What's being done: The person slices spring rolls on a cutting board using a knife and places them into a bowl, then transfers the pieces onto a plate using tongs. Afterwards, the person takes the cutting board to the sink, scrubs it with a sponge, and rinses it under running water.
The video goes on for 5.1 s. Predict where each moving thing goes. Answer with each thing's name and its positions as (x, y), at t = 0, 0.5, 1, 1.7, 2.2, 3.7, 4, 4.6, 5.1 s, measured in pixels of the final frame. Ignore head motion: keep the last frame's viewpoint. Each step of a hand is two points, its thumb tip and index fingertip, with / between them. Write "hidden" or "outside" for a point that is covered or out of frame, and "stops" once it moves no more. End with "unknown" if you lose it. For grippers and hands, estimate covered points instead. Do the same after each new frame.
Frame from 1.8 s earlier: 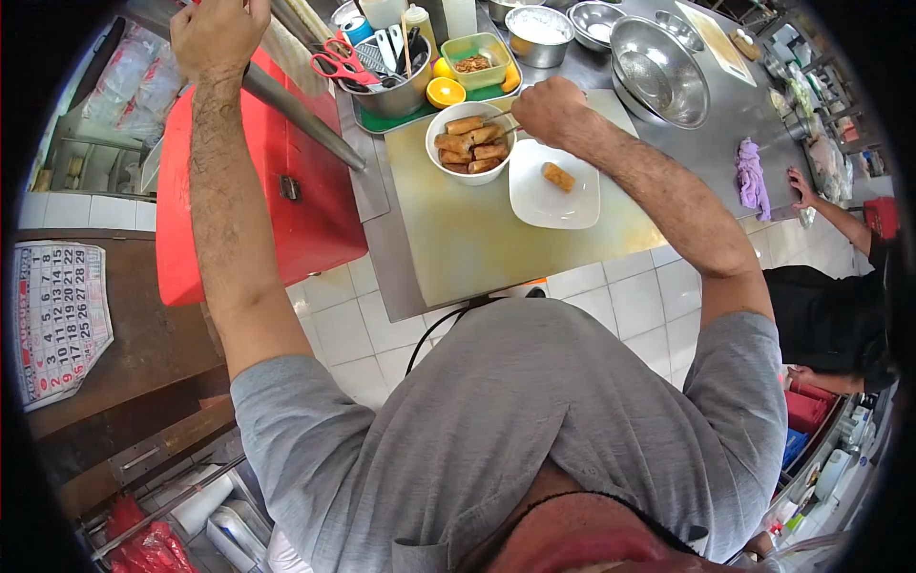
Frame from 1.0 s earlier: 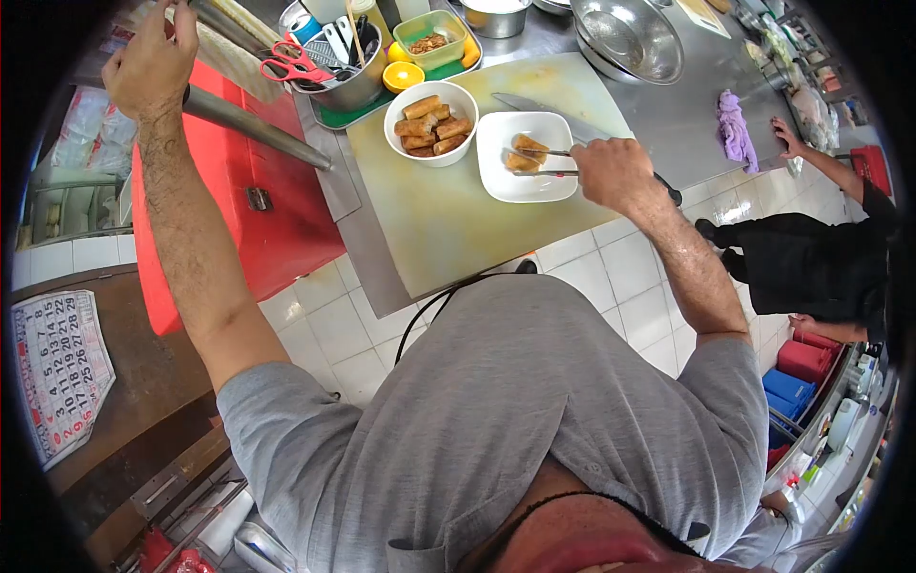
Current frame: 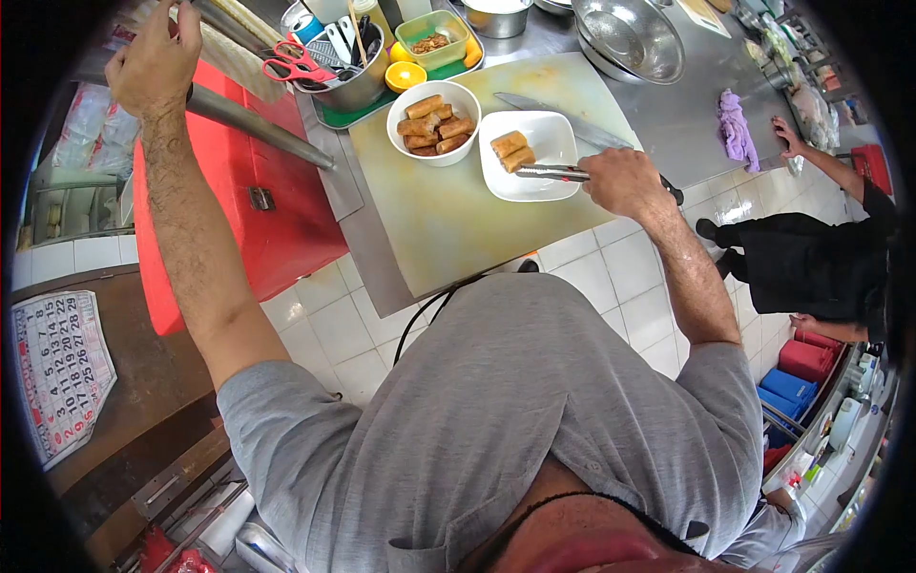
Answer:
metal tongs: (558, 172) (490, 106) (551, 125) (578, 169) (452, 106) (575, 128) (588, 131) (479, 114) (569, 117)
fried spring roll piece: (455, 127) (454, 126) (509, 135) (521, 172) stops
fried spring roll piece: hidden hidden hidden hidden (431, 115) (543, 130) stops
fried spring roll piece: hidden hidden hidden hidden hidden hidden hidden (454, 137) (531, 124)
right hand: (601, 178)/(597, 177) (530, 102)/(527, 95) (594, 125)/(581, 112) (617, 176)/(616, 169) (489, 103)/(486, 90) (608, 130)/(609, 124) (624, 137)/(620, 125) (512, 101)/(496, 97) (606, 107)/(604, 103)

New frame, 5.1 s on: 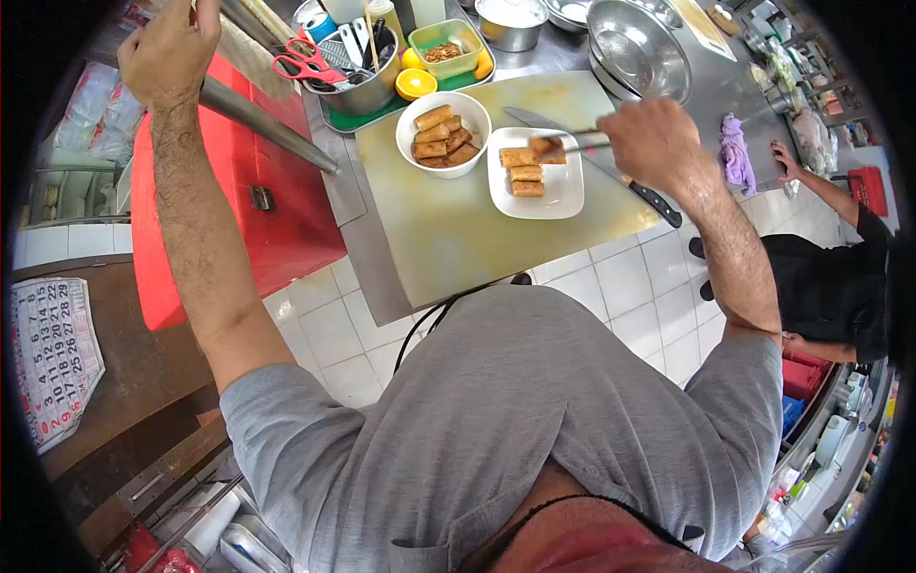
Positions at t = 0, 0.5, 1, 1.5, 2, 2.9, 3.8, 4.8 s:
metal tongs: (582, 140) (569, 169) (461, 138) (475, 122) (585, 188) (466, 112) (562, 161) (547, 124)
fried spring roll piece: (545, 145) (554, 173) stops
fried spring roll piece: hidden (430, 149) (428, 150) (436, 135) (570, 188) (556, 191) stops
fried spring roll piece: hidden hidden hidden hidden (435, 137) (432, 137) (525, 174) (524, 174)
fried spring roll piece: (434, 117) (434, 117) (434, 117) (434, 117) (434, 117) (434, 117) (434, 117) (494, 127)
right hand: (620, 133)/(618, 130) (594, 177)/(601, 179) (504, 141)/(503, 134) (528, 123)/(513, 112) (618, 196)/(620, 197) (497, 114)/(494, 108) (598, 168)/(591, 161) (587, 134)/(570, 109)

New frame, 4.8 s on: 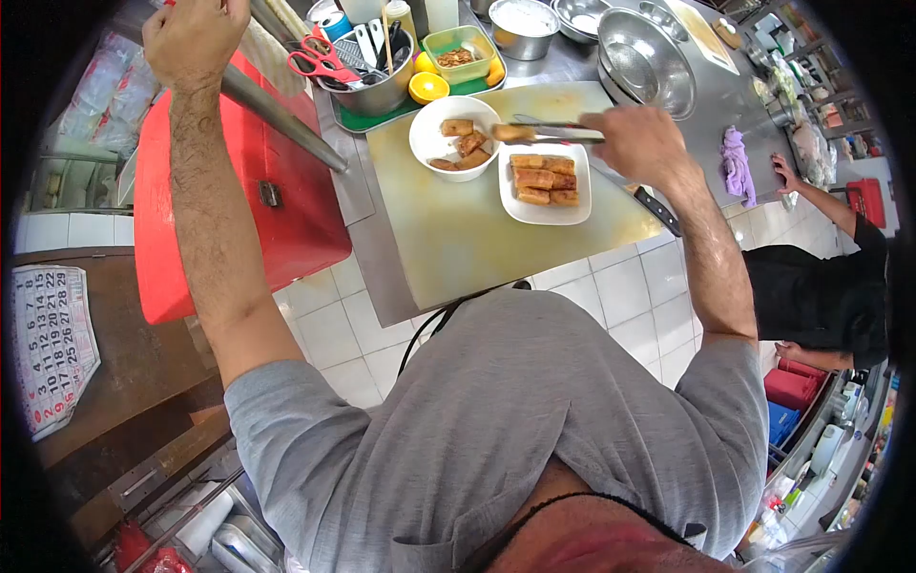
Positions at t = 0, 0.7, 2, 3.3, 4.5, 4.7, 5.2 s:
metal tongs: (561, 132) (570, 156) (568, 127) (559, 158) (604, 190) (604, 184) (592, 189)
fried spring roll piece: (512, 132) (532, 159) stops
fried spring roll piece: (469, 143) (469, 143) (523, 132) hidden hidden hidden hidden
fried spring roll piece: (457, 127) (457, 127) (457, 127) (457, 127) (567, 186) (571, 181) (566, 187)
left hand: outside outside outside outside/(157, 31) (201, 9)/(150, 50) stops
right hand: (600, 143)/(583, 118) (614, 161)/(602, 155) (618, 129)/(603, 123) (588, 199)/(595, 164) (638, 198)/(639, 194) (637, 193)/(643, 194) (626, 197)/(627, 198)

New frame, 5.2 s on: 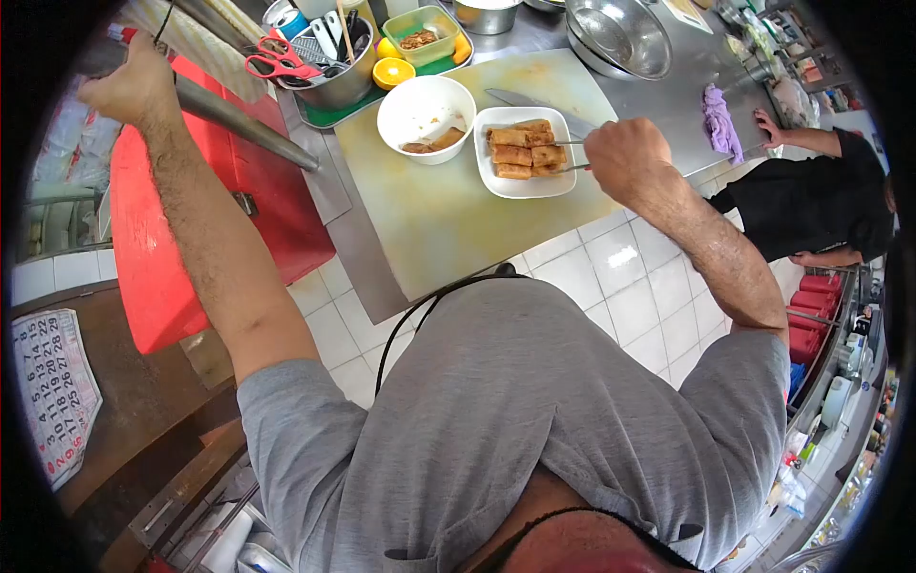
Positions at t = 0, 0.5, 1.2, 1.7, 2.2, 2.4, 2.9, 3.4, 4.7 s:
metal tongs: (575, 155) (457, 114) (575, 128) (495, 104) (453, 106) (526, 116) (541, 135) (578, 96) (579, 117)
white square plate: (525, 153) (525, 153) (525, 153) (525, 153) (525, 153) (525, 153) (525, 153) (525, 153) (626, 359)
fried spring roll piece: (447, 139) (447, 139) (543, 136) (540, 140) (540, 140) (540, 140) (540, 140) (540, 140) hidden
fried spring roll piece: (417, 148) (417, 148) (417, 148) (417, 148) (410, 119) (472, 127) (502, 139) (505, 138) hidden
right hand: (613, 160)/(614, 161) (481, 93)/(481, 91) (613, 125)/(617, 125) (547, 99)/(540, 90) (499, 92)/(498, 91) (574, 121)/(565, 104) (589, 139)/(580, 130) (593, 124)/(602, 112) (605, 405)/(613, 388)

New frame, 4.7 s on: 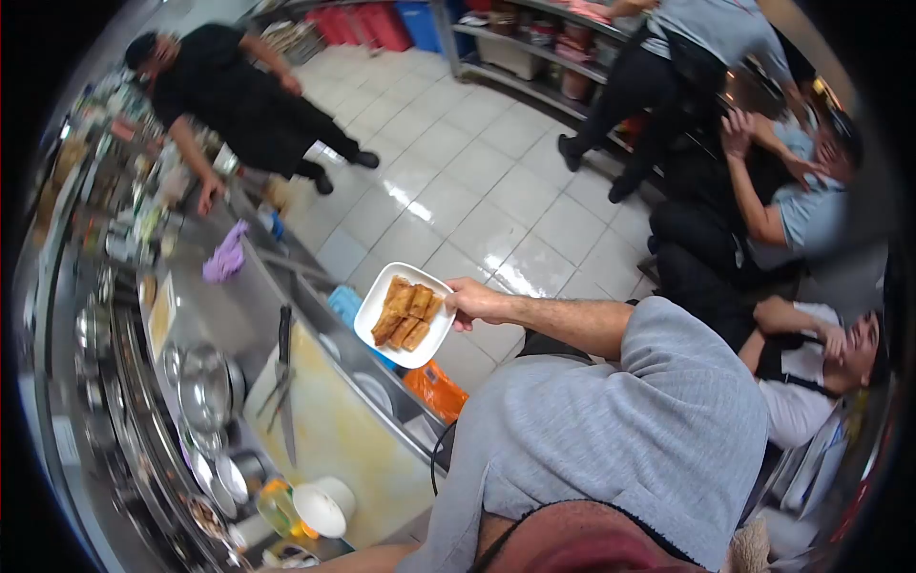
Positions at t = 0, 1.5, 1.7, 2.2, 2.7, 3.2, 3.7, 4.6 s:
white square plate: (405, 315) (710, 90) (723, 95) (743, 102) hidden hidden hidden hidden
white round paper bowl: (323, 507) (323, 507) (323, 507) (323, 507) (323, 507) (323, 507) (324, 512) outside
left hand: (205, 552)/outside (496, 138)/(494, 144) (542, 115)/(534, 115) (538, 235)/(528, 244) (534, 295)/(524, 305) (571, 459)/(570, 462) (650, 445)/(650, 442) outside
right hand: (463, 299)/(448, 294) (715, 110)/(710, 110) (722, 102)/(722, 102) (737, 108)/(735, 109) (649, 110)/(644, 112) (394, 359)/(377, 362) (346, 502)/(327, 496) outside

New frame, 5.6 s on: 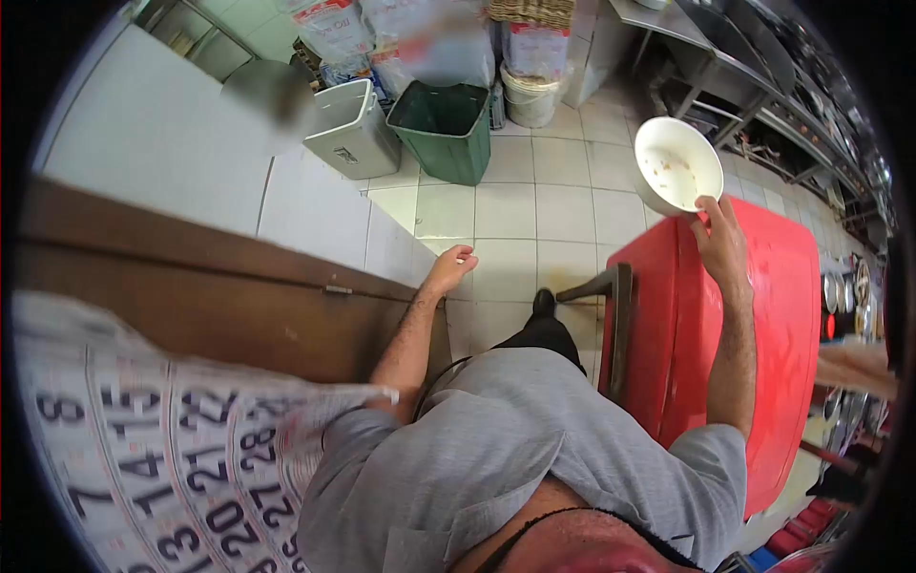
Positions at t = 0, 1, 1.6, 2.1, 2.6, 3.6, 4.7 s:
white round paper bowl: (677, 168) (346, 105) (282, 127) (217, 183) (155, 200) hidden hidden
left hand: (475, 259)/(469, 250) (348, 122)/(339, 126) (281, 134)/(277, 142) (211, 186)/(212, 192) (235, 158)/(238, 160) (443, 104)/(445, 106) (647, 109)/(647, 111)
right hand: (693, 217)/(701, 203) (356, 93)/(358, 93) (294, 94)/(291, 96) (317, 90)/(322, 91) (337, 98)/(344, 99) (455, 180)/(457, 186) (735, 197)/(734, 201)

